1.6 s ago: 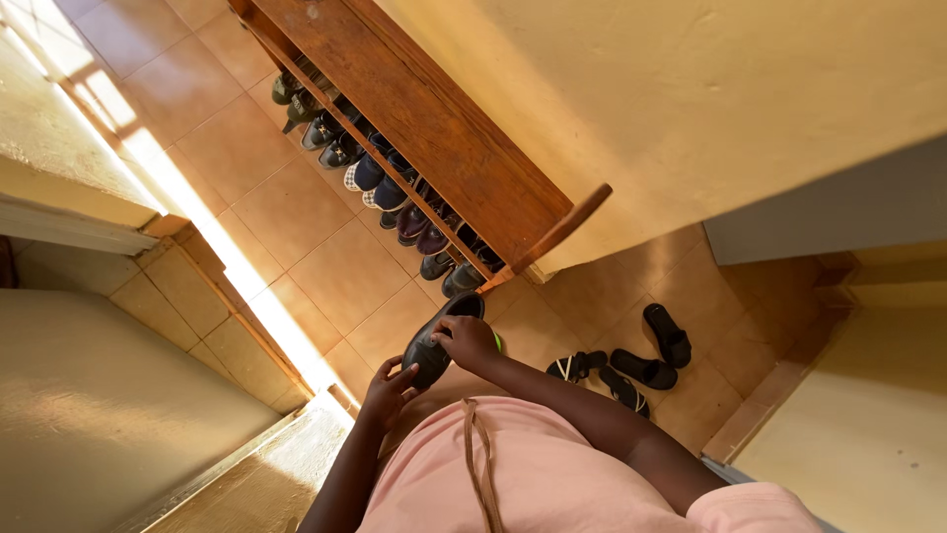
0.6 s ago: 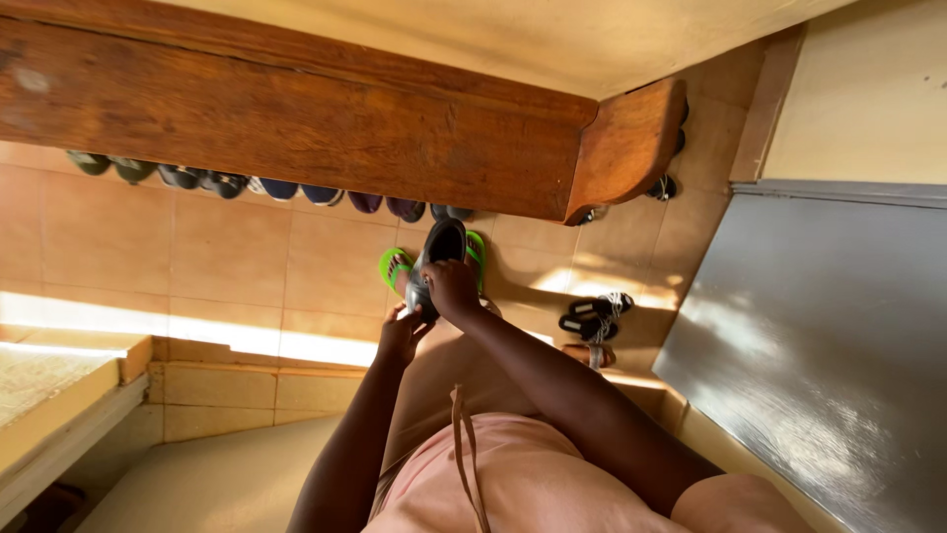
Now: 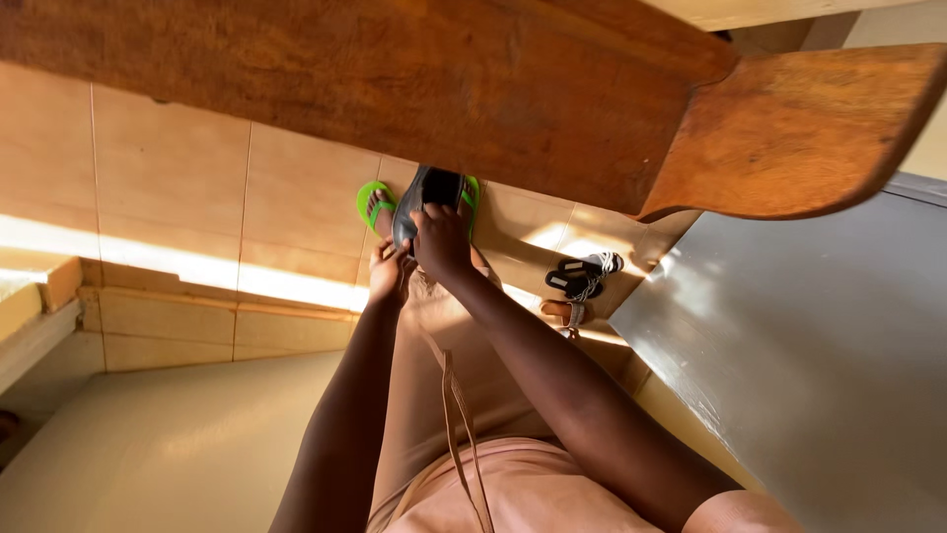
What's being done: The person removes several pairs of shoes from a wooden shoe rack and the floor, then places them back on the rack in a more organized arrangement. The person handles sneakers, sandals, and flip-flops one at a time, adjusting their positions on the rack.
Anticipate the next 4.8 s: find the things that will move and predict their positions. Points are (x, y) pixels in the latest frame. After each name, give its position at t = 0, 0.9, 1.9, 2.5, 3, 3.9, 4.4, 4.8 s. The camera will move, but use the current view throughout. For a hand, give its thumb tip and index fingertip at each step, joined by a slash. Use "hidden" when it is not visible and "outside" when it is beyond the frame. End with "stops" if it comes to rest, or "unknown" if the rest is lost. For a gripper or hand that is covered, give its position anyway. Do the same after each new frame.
black closed shoe: (426, 204) hidden hidden hidden hidden (451, 147) stops
left hand: (406, 246)/(395, 238) (419, 185)/(410, 174) (420, 155)/(422, 145) (420, 144)/(418, 135) (411, 150)/(406, 142) (512, 249)/(523, 250) (607, 276)/(620, 277) (690, 252)/(695, 257)
right hand: (418, 237)/(412, 220) (420, 187)/(421, 173) (419, 160)/(429, 141) (428, 164)/(436, 144) (439, 173)/(447, 153) (589, 278)/(565, 274) (666, 321)/(624, 292) (735, 304)/(690, 279)

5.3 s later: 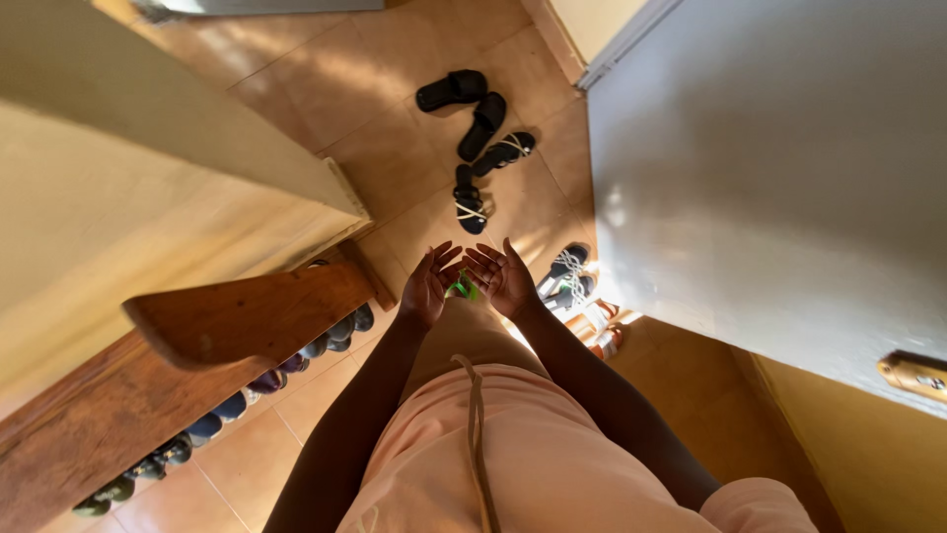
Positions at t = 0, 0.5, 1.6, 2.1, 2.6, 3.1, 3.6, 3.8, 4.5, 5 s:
black quilted slide sandal: (451, 90) (451, 90) (451, 90) (451, 90) (454, 90) (451, 85) (466, 57) (471, 55) (506, 57) (491, 164)
left hand: (429, 248)/(452, 243) (491, 196)/(508, 200) (453, 49)/(467, 59) (417, 87)/(424, 98) (420, 87)/(412, 105) (411, 85)/(412, 100) (435, 54)/(408, 46) (436, 52)/(405, 45) (445, 84)/(435, 89) (490, 229)/(467, 236)
right hand: (507, 239)/(476, 246) (559, 216)/(527, 218) (564, 76)/(541, 82) (510, 61)/(500, 67) (477, 78)/(487, 80) (467, 74)/(477, 73) (495, 45)/(503, 49) (505, 41)/(513, 49) (542, 6)/outside (508, 107)/(490, 82)

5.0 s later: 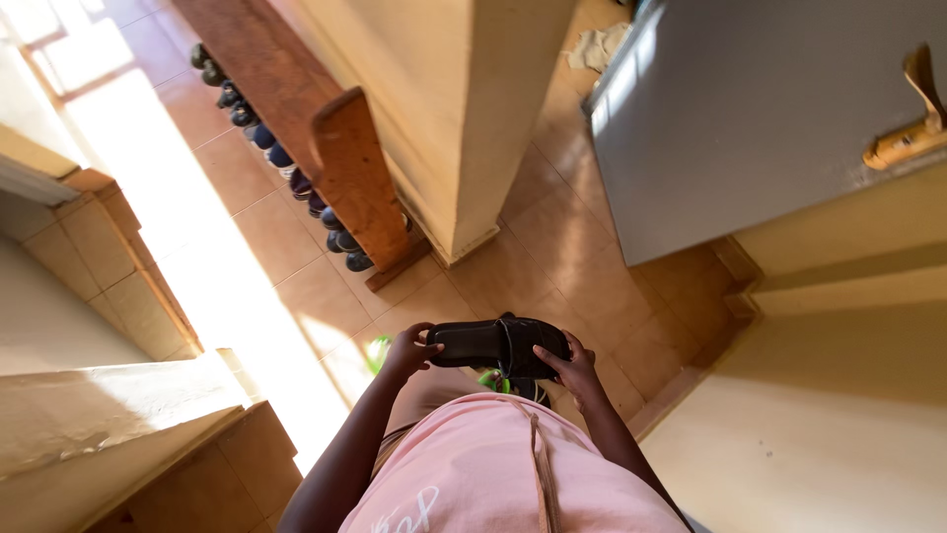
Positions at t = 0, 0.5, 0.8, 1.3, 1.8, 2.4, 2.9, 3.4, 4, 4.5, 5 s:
black quilted slide sandal: (497, 345) (326, 326) (209, 314) (141, 231) (107, 127) (16, 74) (51, 37) outside outside outside (175, 29)
left hand: (440, 347)/(434, 329) (262, 336)/(256, 323) (128, 314)/(126, 306) (92, 245)/(108, 233) (130, 175)/(134, 169) (0, 124)/(16, 111) (18, 78)/(32, 61) (37, 14)/(52, 1) outside (131, 6)/outside (168, 33)/(186, 22)
right hand: (540, 347)/(562, 335) (393, 299)/(399, 293) (275, 300)/(281, 279) (197, 244)/(207, 234) (149, 155)/(173, 152) (55, 120)/(76, 118) (69, 84)/(93, 89) (81, 19)/(90, 32) outside (141, 8)/(160, 18) (186, 43)/(223, 46)

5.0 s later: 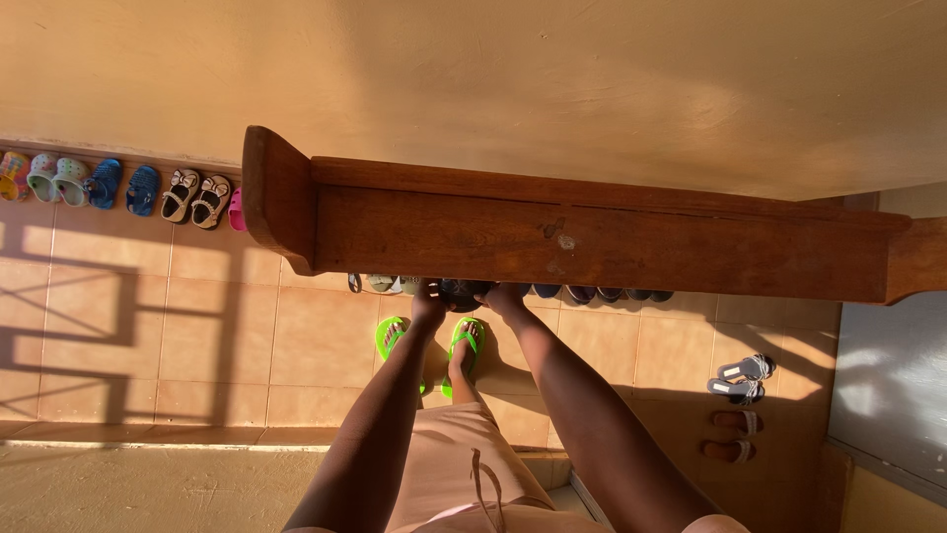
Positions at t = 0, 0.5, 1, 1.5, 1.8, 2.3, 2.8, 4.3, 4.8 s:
left hand: (452, 303)/(440, 274) (449, 295)/(436, 286) (409, 330)/(418, 322) (453, 310)/(458, 318) (493, 325)/(493, 350) (592, 372)/(596, 389) (681, 389)/(682, 400) outside outside
right hand: (476, 294)/(494, 260) (471, 301)/(477, 297) (541, 352)/(522, 351) (587, 417)/(572, 418) (583, 466)/(570, 455) (641, 525)/(632, 507) outside/(710, 529) outside outside

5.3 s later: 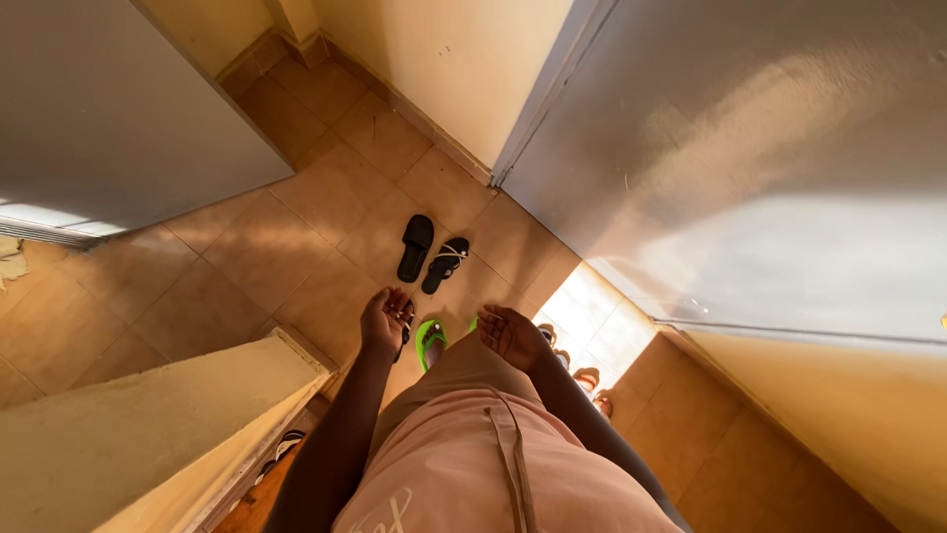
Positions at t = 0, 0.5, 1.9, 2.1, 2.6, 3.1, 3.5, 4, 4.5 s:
black quilted slide sandal: (414, 247) (414, 247) (415, 249) (418, 250) (427, 263) (430, 275) (429, 289) (400, 374) outside
left hand: (383, 291)/(390, 290) (385, 283)/(391, 281) (401, 263)/(397, 275) (401, 270)/(393, 279) (404, 289)/(391, 288) (387, 310)/(367, 303) (391, 348)/(366, 342) (386, 460)/(365, 460) outside
right hand: (502, 309)/(490, 309) (499, 232)/(494, 235) (422, 229)/(428, 225) (430, 231)/(435, 231) (451, 232)/(455, 240) (458, 231)/(457, 215) (458, 237)/(450, 219) (406, 311)/(393, 296) (370, 506)/(354, 489)

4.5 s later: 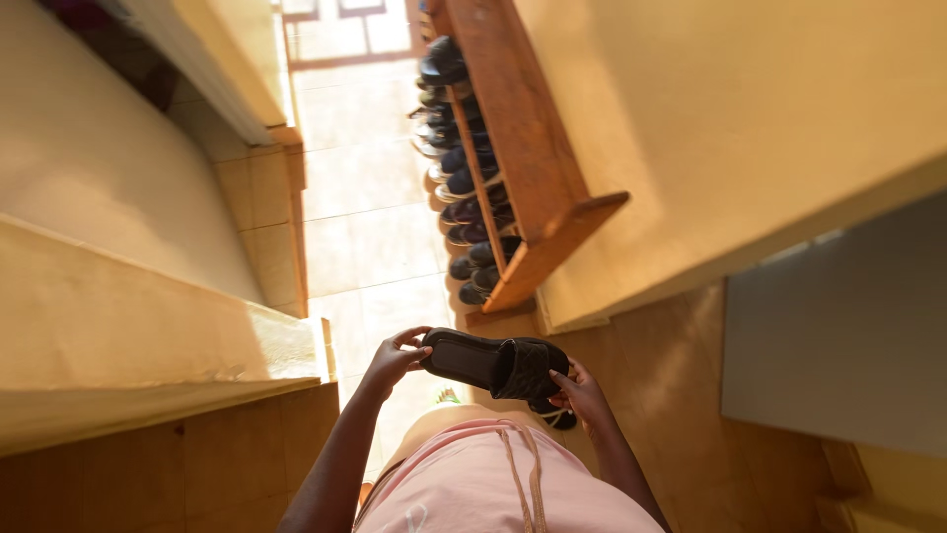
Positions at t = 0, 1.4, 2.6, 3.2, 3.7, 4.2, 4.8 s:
black quilted slide sandal: (494, 364) (373, 193) (328, 12) outside outside outside outside
left hand: (430, 347)/(429, 328) (310, 207)/(314, 209) (300, 1)/outside (353, 3)/outside (374, 7)/(377, 19) outside/(415, 1) outside/(420, 0)
right hand: (553, 371)/(559, 359) (424, 179)/(440, 175) (352, 29)/(363, 36) (366, 29)/(378, 37) (391, 3)/(391, 11) outside outside/(437, 6)

